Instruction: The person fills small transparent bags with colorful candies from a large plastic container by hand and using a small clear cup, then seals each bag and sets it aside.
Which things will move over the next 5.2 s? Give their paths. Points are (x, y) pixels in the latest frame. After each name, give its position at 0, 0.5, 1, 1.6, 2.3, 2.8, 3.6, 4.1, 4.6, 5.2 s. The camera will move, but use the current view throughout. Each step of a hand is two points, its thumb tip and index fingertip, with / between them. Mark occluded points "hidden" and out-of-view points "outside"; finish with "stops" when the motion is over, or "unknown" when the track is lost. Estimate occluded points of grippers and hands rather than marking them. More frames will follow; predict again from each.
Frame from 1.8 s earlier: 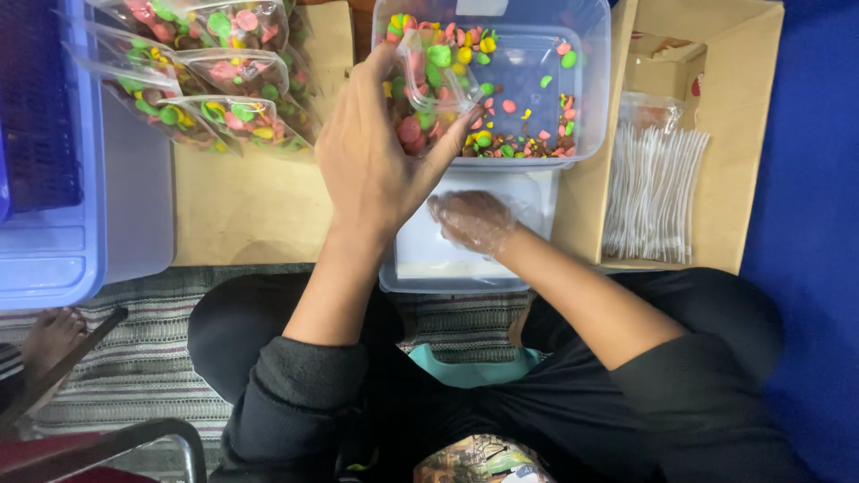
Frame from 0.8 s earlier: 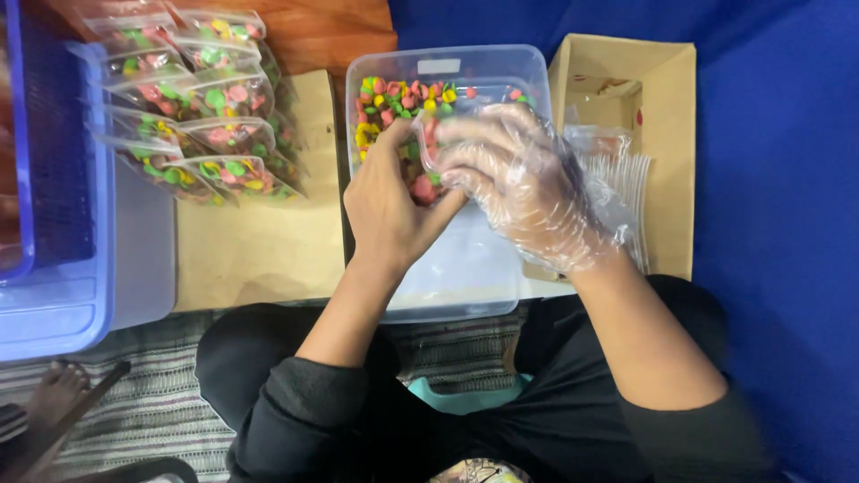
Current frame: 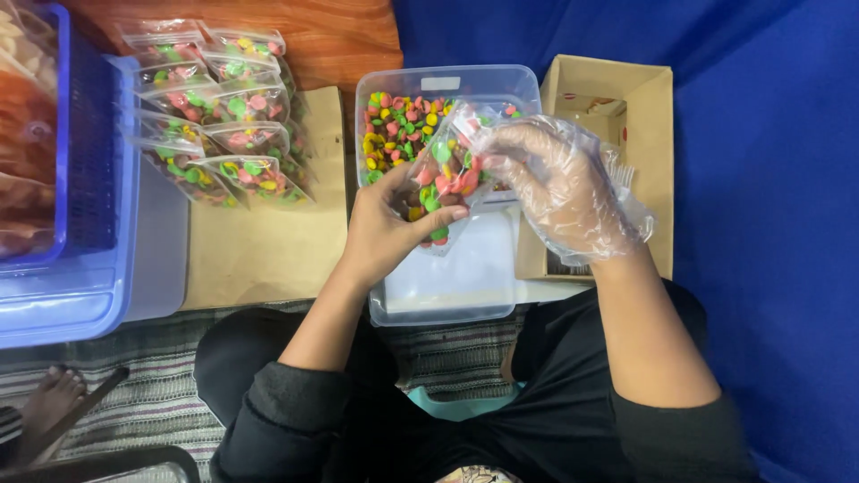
clear zip bag of candies: (448, 177) (432, 143) (432, 166) (434, 154) (441, 159) (433, 180) (435, 149) (439, 147) (447, 142) (435, 154)
left hand: (470, 215)/(445, 180) (399, 161)/(416, 160) (402, 160)/(414, 173) (410, 161)/(425, 176) (346, 153)/(400, 141) (364, 163)/(395, 179) (438, 186)/(423, 173) (441, 181)/(430, 177) (435, 177)/(421, 160) (435, 179)/(419, 167)
right hand: (487, 158)/(482, 143) (498, 136)/(506, 114) (462, 174)/(452, 145) (474, 155)/(483, 125) (500, 157)/(489, 138) (477, 199)/(465, 175) (477, 162)/(486, 117) (487, 154)/(483, 129) (507, 145)/(497, 138) (479, 161)/(481, 144)

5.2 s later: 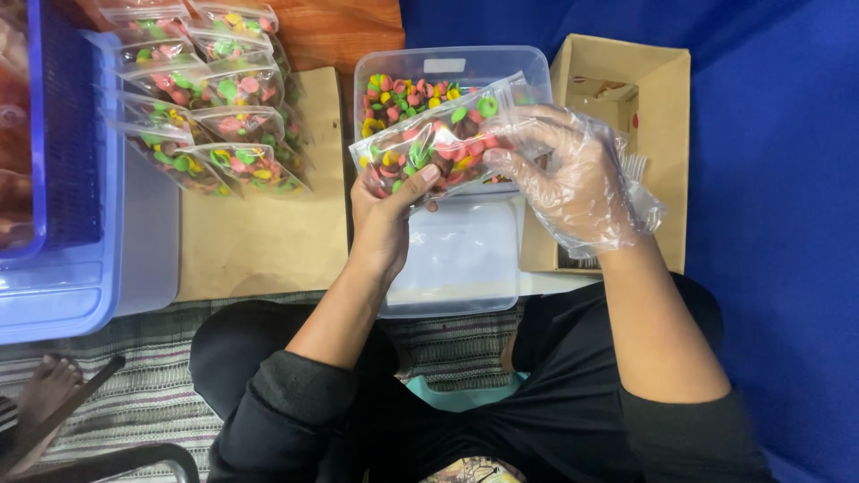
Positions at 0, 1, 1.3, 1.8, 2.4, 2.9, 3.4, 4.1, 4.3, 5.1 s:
clear zip bag of candies: (438, 144) (439, 159) (435, 166) (434, 140) (442, 163) (441, 157) (438, 145) (445, 148) (450, 147) (461, 152)
left hand: (438, 170)/(420, 157) (406, 154)/(422, 161) (431, 177)/(425, 166) (428, 154)/(425, 146) (461, 195)/(452, 173) (458, 192)/(450, 167) (452, 183)/(444, 161) (410, 158)/(444, 161) (454, 178)/(461, 178) (455, 179)/(470, 183)
right hand: (486, 153)/(488, 134) (483, 174)/(468, 145) (474, 192)/(459, 161) (468, 162)/(480, 113) (494, 181)/(472, 154) (492, 163)/(477, 143) (478, 161)/(476, 127) (492, 138)/(496, 110) (507, 135)/(510, 111) (496, 130)/(506, 109)

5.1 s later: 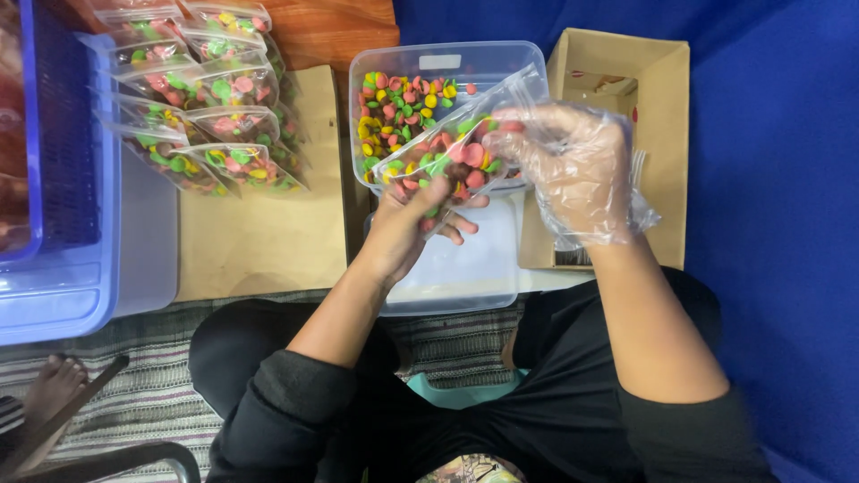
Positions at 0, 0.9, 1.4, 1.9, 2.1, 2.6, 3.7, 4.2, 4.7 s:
clear zip bag of candies: (454, 150) (439, 149) (444, 163) (442, 154) (443, 166) (442, 161) (432, 145) (436, 160) (463, 141)
left hand: (448, 178)/(464, 182) (434, 169)/(440, 166) (448, 181)/(454, 174) (435, 171)/(452, 167) (446, 180)/(455, 172) (379, 146)/(427, 144) (418, 157)/(421, 157) (444, 180)/(437, 171) (446, 172)/(428, 139)
right hand: (488, 128)/(498, 106) (482, 143)/(486, 108) (487, 159)/(474, 130) (485, 140)/(485, 108) (500, 158)/(490, 146) (494, 154)/(477, 139) (468, 159)/(475, 115) (475, 154)/(466, 140) (523, 105)/(515, 88)

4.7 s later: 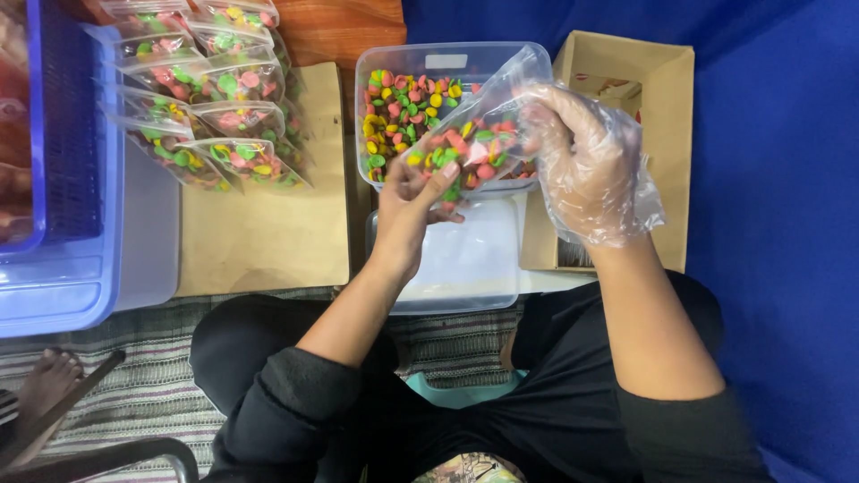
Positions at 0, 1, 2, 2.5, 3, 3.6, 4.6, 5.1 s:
clear zip bag of candies: (470, 141) (417, 161) (397, 155) (427, 153) (437, 152) (438, 152) (338, 137) (358, 134)
left hand: (451, 171)/(434, 138) (463, 176)/(393, 109) (433, 167)/(373, 111) (456, 170)/(409, 110) (465, 164)/(428, 101) (462, 163)/(422, 105) (373, 143)/(301, 89) (388, 144)/(321, 86)
right hand: (532, 105)/(524, 88) (554, 96)/(525, 102) (440, 171)/(429, 164) (470, 93)/(461, 87) (455, 113)/(443, 98) (478, 122)/(454, 89) (397, 121)/(366, 89) (390, 141)/(396, 117)

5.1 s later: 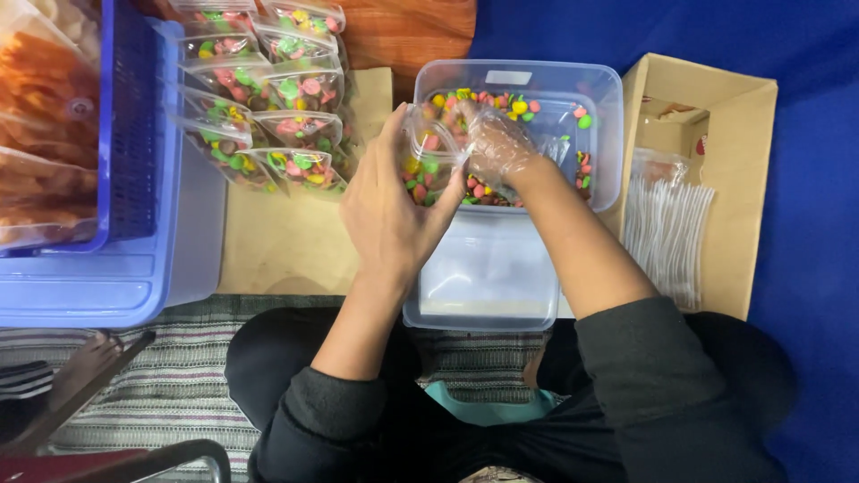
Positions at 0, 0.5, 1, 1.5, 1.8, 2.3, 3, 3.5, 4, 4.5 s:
clear zip bag of candies: (431, 158) (471, 162) (497, 169) (503, 171) (507, 169) (520, 170) (497, 149) (509, 151) (505, 169) (540, 201)
handful of colorful candies: hidden (519, 131) (540, 128) (537, 138) (524, 143) (550, 152) hidden hidden hidden hidden
left hand: (459, 169)/(401, 108) (498, 179)/(451, 116) (521, 181)/(491, 116) (528, 176)/(504, 115) (529, 174)/(510, 115) (544, 177)/(524, 124) (522, 156)/(479, 106) (537, 154)/(494, 105) (535, 172)/(495, 119) (561, 231)/(532, 132)
right hand: (445, 153)/(452, 129) (512, 101)/(507, 103) (555, 94)/(544, 96) (521, 96)/(522, 70) (519, 98)/(549, 56) (635, 74)/(517, 54) (539, 103)/(505, 105) (589, 92)/(531, 98) (530, 159)/(507, 145) (585, 184)/(573, 182)

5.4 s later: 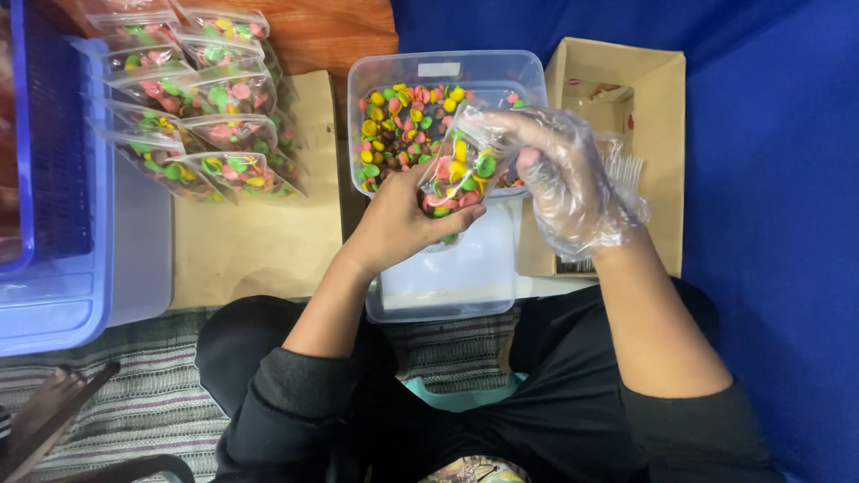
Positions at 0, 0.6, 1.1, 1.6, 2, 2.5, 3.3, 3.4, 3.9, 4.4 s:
clear zip bag of candies: (458, 174) (467, 181) (465, 199) (462, 192) (466, 186) (462, 190) (460, 181) (462, 188) (461, 181) (460, 179)
left hand: (480, 216)/(461, 195) (487, 230)/(466, 206) (484, 248)/(466, 227) (480, 233)/(469, 214) (489, 230)/(475, 219) (488, 239)/(475, 225) (484, 215)/(465, 202) (492, 228)/(470, 216) (486, 218)/(467, 210) (493, 224)/(476, 207)
right hand: (513, 160)/(474, 120) (526, 166)/(490, 148) (514, 141)/(500, 170) (533, 137)/(496, 161) (524, 143)/(488, 145) (511, 164)/(488, 161) (546, 127)/(496, 139) (508, 157)/(492, 164) (534, 145)/(494, 139) (533, 153)/(486, 142)

